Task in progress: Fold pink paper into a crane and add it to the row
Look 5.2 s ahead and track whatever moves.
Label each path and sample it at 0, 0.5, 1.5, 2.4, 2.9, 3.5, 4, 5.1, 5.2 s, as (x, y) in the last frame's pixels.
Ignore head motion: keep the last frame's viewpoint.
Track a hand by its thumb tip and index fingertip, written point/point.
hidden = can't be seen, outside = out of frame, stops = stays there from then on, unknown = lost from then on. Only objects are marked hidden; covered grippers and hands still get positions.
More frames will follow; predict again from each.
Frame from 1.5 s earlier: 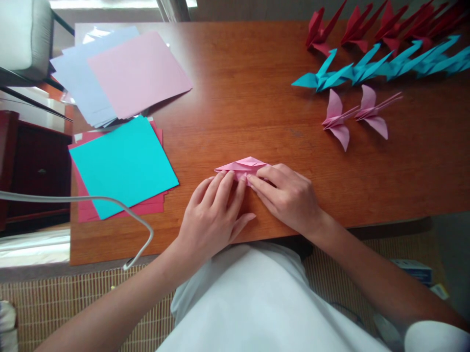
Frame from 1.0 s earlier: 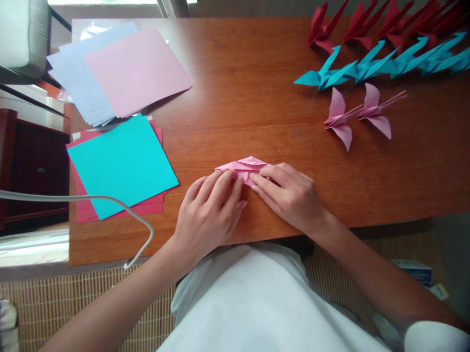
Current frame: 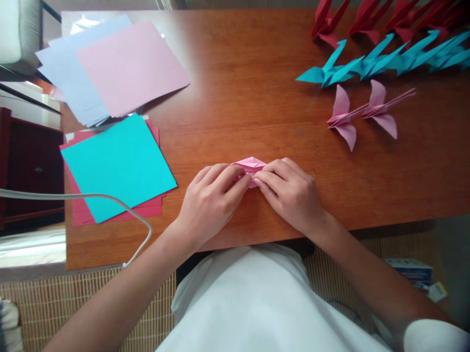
left hand: (245, 185)/(249, 180) (243, 183)/(248, 182) (238, 188)/(248, 182) (245, 181)/(246, 180) (237, 192)/(244, 180) (235, 200)/(242, 183) (236, 202)/(243, 183) (257, 219)/(245, 181) (258, 220)/(245, 181)
right hand: (258, 180)/(256, 183) (259, 183)/(255, 185) (260, 185)/(254, 185) (259, 182)/(254, 182) (260, 182)/(256, 177) (260, 176)/(258, 177) (263, 173)/(261, 180) (264, 178)/(260, 173) (264, 177)/(261, 169)

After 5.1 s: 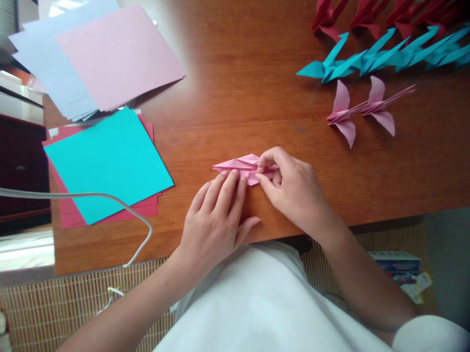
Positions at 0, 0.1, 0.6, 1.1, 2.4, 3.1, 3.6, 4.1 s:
left hand: (257, 217)/(245, 179) (259, 218)/(245, 179) (258, 218)/(245, 178) (258, 218)/(243, 178) (245, 190)/(252, 179) (246, 173)/(244, 175) stops
right hand: (264, 176)/(260, 171) (264, 175)/(261, 167) (262, 171)/(258, 166) (261, 171)/(254, 165) (259, 182)/(257, 180) stops

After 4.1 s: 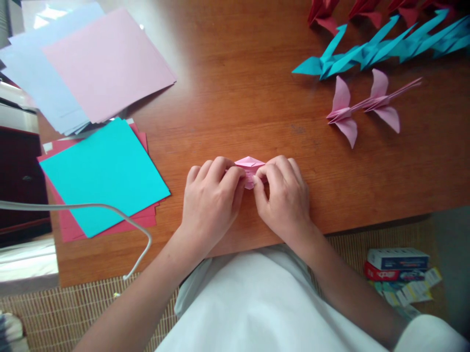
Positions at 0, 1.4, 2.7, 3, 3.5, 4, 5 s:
partly folded pink origami paper: (249, 171) (252, 173) (248, 173) (250, 172) (249, 183) (254, 187) (253, 175)
left hand: (242, 178)/(241, 180) (245, 178)/(241, 181) (235, 211)/(243, 193) (240, 207)/(248, 188) (231, 206)/(242, 195) (237, 209)/(252, 192) (244, 193)/(250, 183)
right hand: (257, 176)/(258, 184) (269, 178)/(262, 178) (262, 179)/(262, 161) (267, 183)/(259, 173) (271, 189)/(260, 185) (269, 180)/(254, 178) (267, 189)/(256, 184)

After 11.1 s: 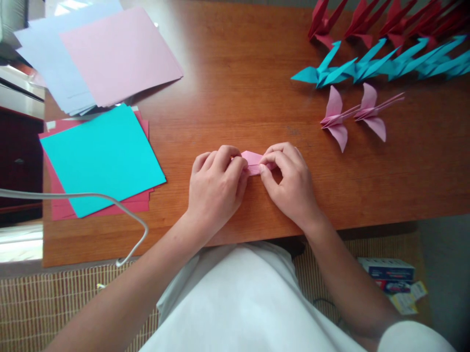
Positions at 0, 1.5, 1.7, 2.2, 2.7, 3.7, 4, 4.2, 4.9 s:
partly folded pink origami paper: (252, 163) (251, 165) (250, 164) (243, 173) (245, 176) (248, 183) stops
left hand: (245, 169)/(244, 170) (227, 177)/(245, 171) (235, 193)/(252, 179) (244, 204)/(246, 178) (226, 188)/(243, 172) (239, 199)/(244, 193) (239, 191)/(242, 189) (241, 190)/(243, 188) (241, 186)/(243, 185)
right hand: (264, 166)/(260, 170) (261, 168)/(259, 166) (259, 168)/(256, 153) (252, 200)/(245, 189) (259, 199)/(246, 182) (255, 195)/(248, 193) (254, 188)/(250, 191) (256, 185)/(254, 189) (256, 184)/(255, 190)

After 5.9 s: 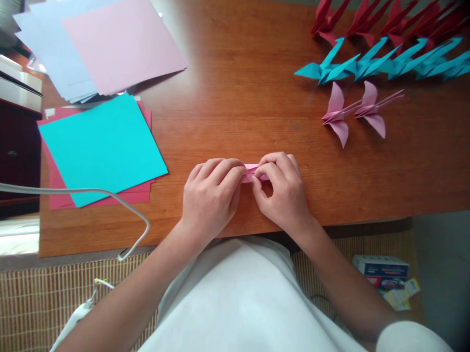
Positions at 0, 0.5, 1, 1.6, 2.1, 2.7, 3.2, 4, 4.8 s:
partly folded pink origami paper: (249, 173) (250, 173) (252, 174) (251, 174) (252, 174) (253, 174) (256, 164) stops
left hand: (241, 179)/(246, 175) (243, 178)/(245, 178) (243, 178)/(246, 176) (230, 181)/(246, 173) (237, 185)/(248, 174) (240, 181)/(228, 149) (262, 177)/(255, 177) (259, 169)/(247, 173) (252, 173)/(250, 179)
right hand: (260, 177)/(256, 183) (259, 177)/(256, 181) (271, 180)/(255, 176) (259, 175)/(254, 175) (260, 174)/(254, 166) (260, 177)/(259, 174) (264, 176)/(265, 169) (256, 163)/(255, 164) (260, 165)/(255, 166)

